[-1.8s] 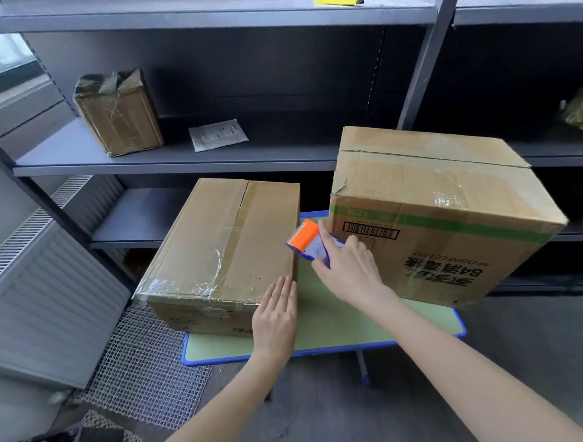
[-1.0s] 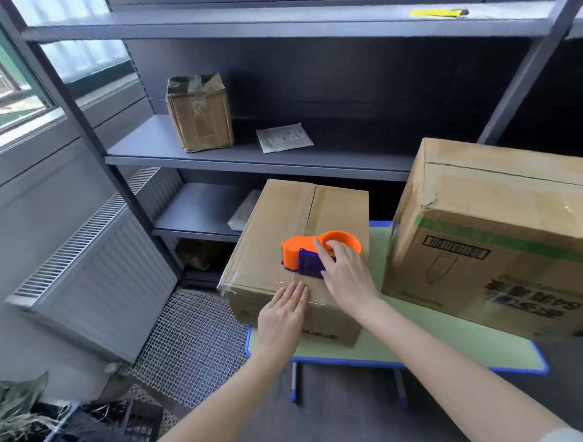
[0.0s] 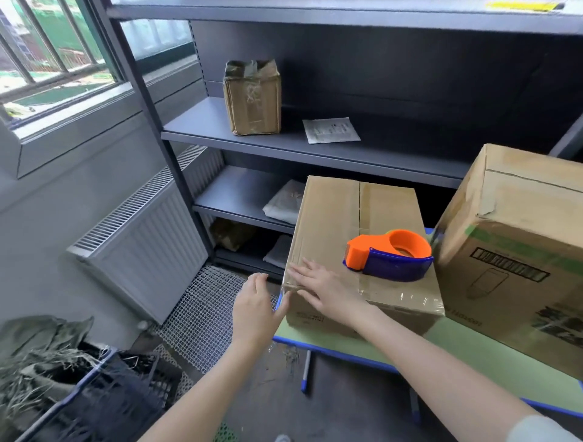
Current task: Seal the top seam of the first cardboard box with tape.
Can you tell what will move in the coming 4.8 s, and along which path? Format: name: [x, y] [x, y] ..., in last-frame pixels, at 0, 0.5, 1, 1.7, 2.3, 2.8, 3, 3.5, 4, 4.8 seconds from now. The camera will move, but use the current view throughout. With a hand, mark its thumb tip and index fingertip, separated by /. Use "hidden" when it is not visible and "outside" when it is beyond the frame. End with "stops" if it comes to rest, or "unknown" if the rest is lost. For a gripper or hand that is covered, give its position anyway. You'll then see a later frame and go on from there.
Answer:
medium plain cardboard box: [361, 255] [361, 255] [361, 255] [361, 255] [361, 255] [361, 255] [361, 255] [361, 255] [361, 255] [354, 272]
left hand: [288, 292]/[269, 287] [283, 288]/[279, 301] [285, 283]/[277, 284] [419, 310]/[418, 294] [438, 313]/[432, 298] [443, 318]/[430, 298] [441, 312]/[430, 300] [364, 283]/[362, 277] [330, 291]/[319, 275] [322, 296]/[326, 286]
right hand: [298, 286]/[287, 261] [290, 285]/[277, 268] [293, 289]/[280, 254] [433, 304]/[424, 286] [447, 312]/[441, 317] [439, 309]/[449, 315] [441, 310]/[451, 319] [405, 294]/[408, 280] [370, 302]/[342, 280] [321, 324]/[341, 283]

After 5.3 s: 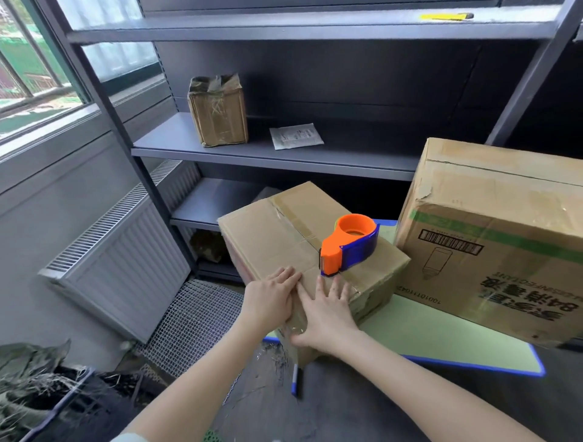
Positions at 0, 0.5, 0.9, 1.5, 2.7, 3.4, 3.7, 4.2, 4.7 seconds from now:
orange and blue tape dispenser: [349, 243] [349, 243] [349, 243] [349, 243] [349, 243] [349, 243] [349, 243] [303, 187] [329, 202]
medium plain cardboard box: [312, 264] [301, 269] [290, 270] [290, 265] [304, 266] [320, 255] stops
left hand: [294, 293]/[301, 289] [273, 260]/[266, 247] [262, 273]/[251, 254] [256, 292]/[239, 263] [288, 321]/[283, 299] [334, 315]/[312, 299] [303, 227]/[298, 231] [303, 199]/[299, 208] [301, 210]/[311, 207]
right hand: [289, 334]/[298, 276] [325, 344]/[312, 284] [307, 330]/[305, 285] [296, 304]/[291, 271] [312, 318]/[301, 274] [346, 294]/[327, 277] [330, 271]/[320, 263] [331, 270]/[320, 257] [342, 254]/[342, 245]

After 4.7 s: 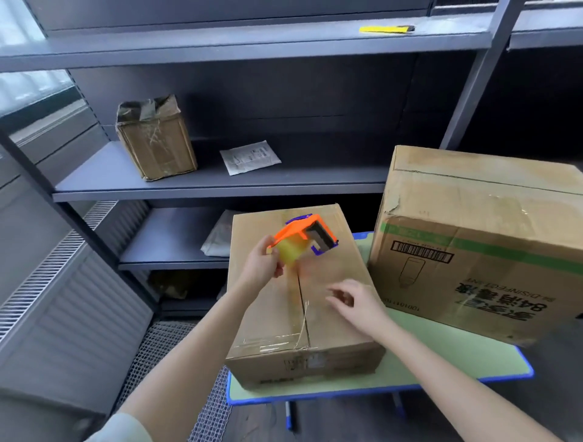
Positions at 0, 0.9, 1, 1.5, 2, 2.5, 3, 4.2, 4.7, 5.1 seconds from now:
orange and blue tape dispenser: [302, 239] [296, 357] [294, 364] [284, 409] outside [286, 436] [279, 423] [291, 421] [263, 405] [348, 402]
left hand: [271, 252]/[281, 248] [266, 284]/[274, 298] [264, 297]/[269, 304] [258, 330]/[262, 333] [221, 333]/[220, 352] [197, 344]/[196, 369] [206, 340]/[203, 358] [233, 334]/[241, 349] [217, 327]/[218, 332] [219, 328]/[215, 328]
right hand: [325, 297]/[323, 284] [315, 319]/[295, 268] [314, 321]/[293, 268] [305, 339]/[286, 283] [282, 332]/[247, 293] [291, 328]/[260, 298] [291, 323]/[258, 299] [296, 325]/[262, 297] [279, 312]/[246, 295] [334, 305]/[293, 293]

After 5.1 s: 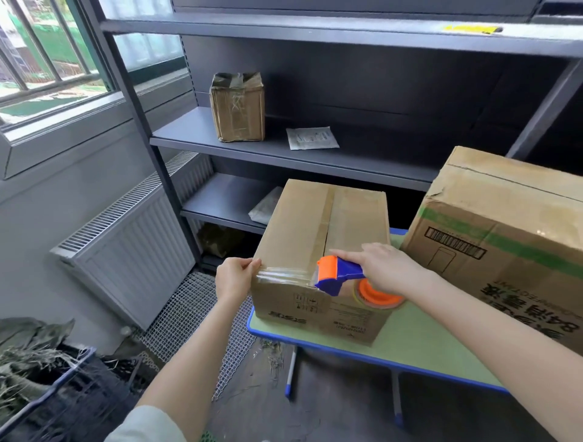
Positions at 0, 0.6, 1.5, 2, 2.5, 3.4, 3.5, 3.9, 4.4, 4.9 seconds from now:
orange and blue tape dispenser: [353, 279] [351, 282] [344, 281] [395, 292] [396, 293] [444, 307] [444, 311] [447, 311] [471, 308] [438, 310]
left hand: [257, 258]/[254, 260] [310, 300]/[300, 281] [312, 288]/[310, 273] [313, 291]/[312, 274] [328, 297]/[340, 283] [337, 287]/[343, 282] [339, 286]/[342, 282] [390, 312]/[381, 289] [369, 299]/[383, 288] [381, 321]/[391, 298]
right hand: [358, 256]/[326, 239] [349, 266]/[330, 239] [342, 265]/[323, 239] [394, 269]/[364, 247] [396, 271]/[370, 246] [455, 286]/[415, 259] [450, 289]/[412, 262] [450, 297]/[424, 259] [478, 292]/[442, 259] [434, 287]/[404, 271]

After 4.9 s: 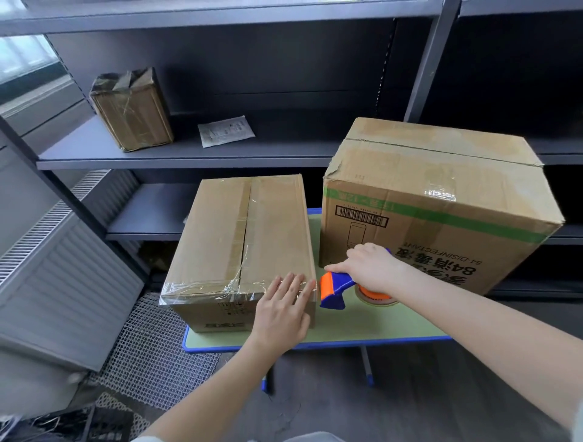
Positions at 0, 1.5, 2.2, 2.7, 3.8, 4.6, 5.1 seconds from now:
orange and blue tape dispenser: [353, 286] [253, 245] stops
left hand: [301, 312]/[310, 285] [202, 303]/[214, 288] [167, 291]/[170, 309] [166, 296]/[164, 307] [178, 293]/[183, 279] [249, 295]/[245, 278] [279, 292]/[280, 275]
right hand: [346, 265]/[318, 255] [247, 275]/[254, 237] [169, 290]/[158, 277] [171, 304]/[168, 287] [216, 295]/[201, 275] [260, 296]/[244, 273] [301, 273]/[288, 261]

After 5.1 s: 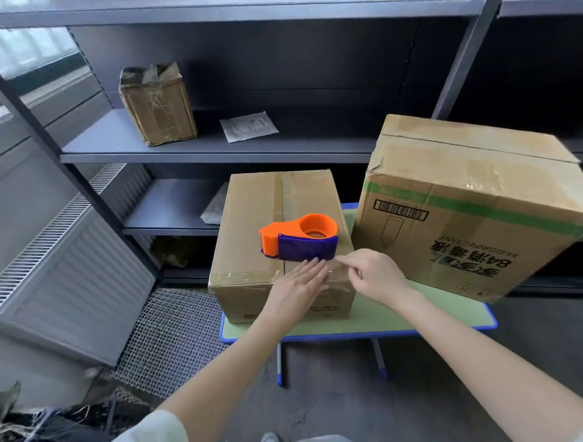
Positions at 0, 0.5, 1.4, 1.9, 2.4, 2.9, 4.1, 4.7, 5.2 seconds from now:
orange and blue tape dispenser: [300, 239] [300, 239] [300, 239] [300, 239] [300, 239] [299, 236] [458, 161] [463, 163] [463, 163]
left hand: [325, 282]/[324, 266] [353, 278]/[352, 266] [348, 287]/[352, 269] [346, 287]/[353, 269] [314, 280]/[319, 274] [274, 259]/[278, 251] [391, 187]/[397, 164] [288, 226]/[284, 209] [251, 295]/[234, 250]
right hand: [349, 264]/[334, 252] [362, 280]/[362, 283] [357, 282]/[373, 291] [357, 276]/[364, 276] [334, 252]/[346, 244] [301, 247]/[303, 223] [455, 170]/[473, 141] [313, 234]/[311, 211] [277, 287]/[273, 245]

